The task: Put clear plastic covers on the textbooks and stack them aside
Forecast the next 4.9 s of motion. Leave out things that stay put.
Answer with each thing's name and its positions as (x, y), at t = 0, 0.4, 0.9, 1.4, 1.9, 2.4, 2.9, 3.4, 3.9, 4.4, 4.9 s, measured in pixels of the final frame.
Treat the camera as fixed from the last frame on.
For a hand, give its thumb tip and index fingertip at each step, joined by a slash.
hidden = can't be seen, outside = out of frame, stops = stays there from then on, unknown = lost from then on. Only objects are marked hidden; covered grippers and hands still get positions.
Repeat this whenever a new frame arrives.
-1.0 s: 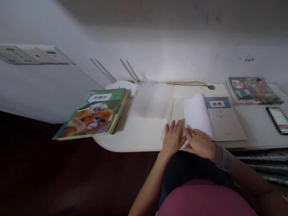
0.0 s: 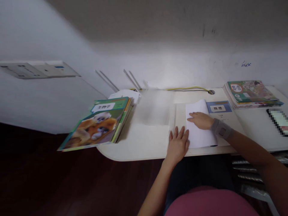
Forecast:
left hand: (186, 140)/(188, 131) (186, 141)/(191, 133) (186, 141)/(190, 133) (187, 141)/(189, 133) (174, 136)/(172, 127) stops
right hand: (195, 121)/(187, 121) (194, 124)/(184, 122) (192, 106)/(188, 104) (203, 134)/(202, 124) (201, 136)/(199, 126) (197, 147)/(195, 133) (197, 119)/(197, 106) (195, 115)/(195, 105) (194, 115)/(194, 105) (195, 112)/(195, 105) (198, 151)/(201, 127)

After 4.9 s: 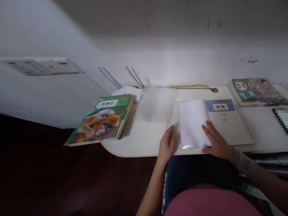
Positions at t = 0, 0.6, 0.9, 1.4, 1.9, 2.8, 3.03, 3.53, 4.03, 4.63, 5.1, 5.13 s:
blue physics textbook: (211, 122) (210, 122) (210, 122) (210, 122) (210, 122) (209, 123) (209, 123) (209, 123) (211, 121) (225, 119) stops
clear plastic book cover: (177, 121) (177, 121) (176, 120) (175, 121) (175, 122) (176, 121) (175, 121) (175, 122) (177, 118) (208, 109) (227, 121) (226, 121)
left hand: (174, 136)/(173, 126) (174, 136)/(173, 126) (167, 133)/(167, 124) (171, 138)/(176, 137) (169, 146)/(179, 145) (171, 133)/(169, 126) (171, 134)/(169, 126) (168, 134)/(162, 124) (167, 125)/(167, 119) unknown
right hand: (200, 149)/(203, 125) (198, 149)/(199, 128) (198, 150)/(198, 131) (198, 148)/(198, 132) unknown

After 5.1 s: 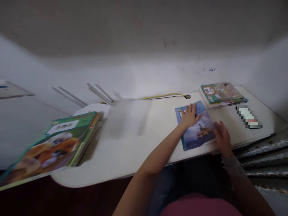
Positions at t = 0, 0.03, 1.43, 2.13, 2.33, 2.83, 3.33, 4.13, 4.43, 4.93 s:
blue physics textbook: (197, 125) (197, 125) (179, 129) (180, 129) (181, 128) (182, 128) (179, 127) stops
clear plastic book cover: (198, 125) (198, 125) (179, 127) (180, 126) (181, 126) (182, 126) (179, 125) stops
left hand: (202, 114)/(195, 105) (200, 113)/(194, 104) (174, 128)/(171, 119) (159, 112)/(157, 109) (158, 113)/(159, 108) (164, 115)/(163, 109) (174, 123)/(173, 115) (160, 121)/(156, 115) (156, 116)/(156, 112) (160, 118)/(161, 112)
right hand: (214, 130)/(217, 120) (215, 130)/(217, 121) (178, 136)/(178, 123) (197, 109)/(197, 111) (196, 109)/(195, 109) (193, 108)/(191, 108) (167, 125)/(165, 116) (188, 117)/(188, 110) stops

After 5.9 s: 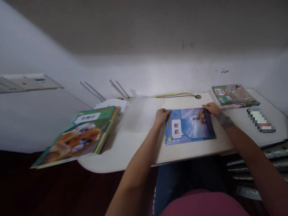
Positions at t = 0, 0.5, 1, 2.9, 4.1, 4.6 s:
blue physics textbook: (189, 125) (191, 125) (189, 126) (205, 100) (231, 93) (231, 93)
clear plastic book cover: (189, 124) (191, 124) (189, 124) (205, 99) (231, 93) (231, 93)
left hand: (173, 111)/(168, 114) (181, 114)/(181, 109) (191, 120)/(189, 112) (182, 107)/(181, 105) (211, 88)/(210, 86) (154, 125)/(150, 123)
right hand: (201, 104)/(206, 111) (201, 109)/(205, 110) (186, 121)/(186, 112) (199, 115)/(199, 112) (201, 114)/(199, 112) (203, 115)/(200, 112)

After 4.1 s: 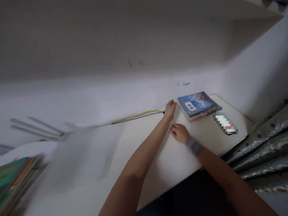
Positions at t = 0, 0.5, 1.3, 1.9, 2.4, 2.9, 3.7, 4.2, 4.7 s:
clear plastic book cover: (83, 159) (86, 160) (129, 145) (146, 164) (139, 166) stops
green biology textbook with monkeys: (9, 174) (9, 174) (9, 174) (9, 174) (9, 174) outside (22, 212) (80, 186) (151, 155)
left hand: (177, 103)/(176, 100) (108, 169)/(102, 166) (123, 160)/(128, 151) (102, 203)/(105, 192) (73, 202)/(68, 191) outside unknown
right hand: (173, 133)/(170, 130) (175, 133)/(172, 130) (144, 167)/(150, 144) (184, 165)/(176, 158) (179, 157)/(177, 146) (185, 147)/(186, 138) (185, 147)/(184, 138) (184, 146)/(183, 138) (168, 177)/(167, 157)

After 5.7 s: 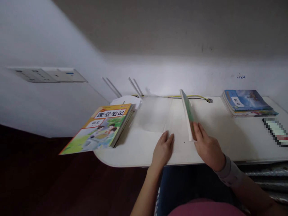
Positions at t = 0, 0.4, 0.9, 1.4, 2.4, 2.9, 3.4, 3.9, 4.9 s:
clear plastic book cover: (181, 133) (200, 134) (200, 134) (200, 134) (200, 134) (214, 128) (219, 127) (220, 128) (223, 128)
green biology textbook with monkeys: (189, 116) (179, 127) (176, 130) (176, 131) (176, 129) (182, 127) (188, 127) (189, 128) (191, 130)
left hand: (172, 141)/(173, 135) (160, 140)/(162, 133) (158, 138)/(163, 136) (155, 140)/(157, 136) (153, 143)/(151, 135) (200, 135)/(204, 123) (210, 144)/(213, 136) (212, 145)/(214, 138) (214, 149)/(219, 143)
right hand: (197, 138)/(191, 123) (180, 144)/(174, 132) (171, 149)/(168, 142) (167, 155)/(169, 144) (173, 147)/(173, 149) (214, 138)/(210, 131) (217, 148)/(216, 139) (219, 147)/(218, 138) (218, 149)/(221, 136)

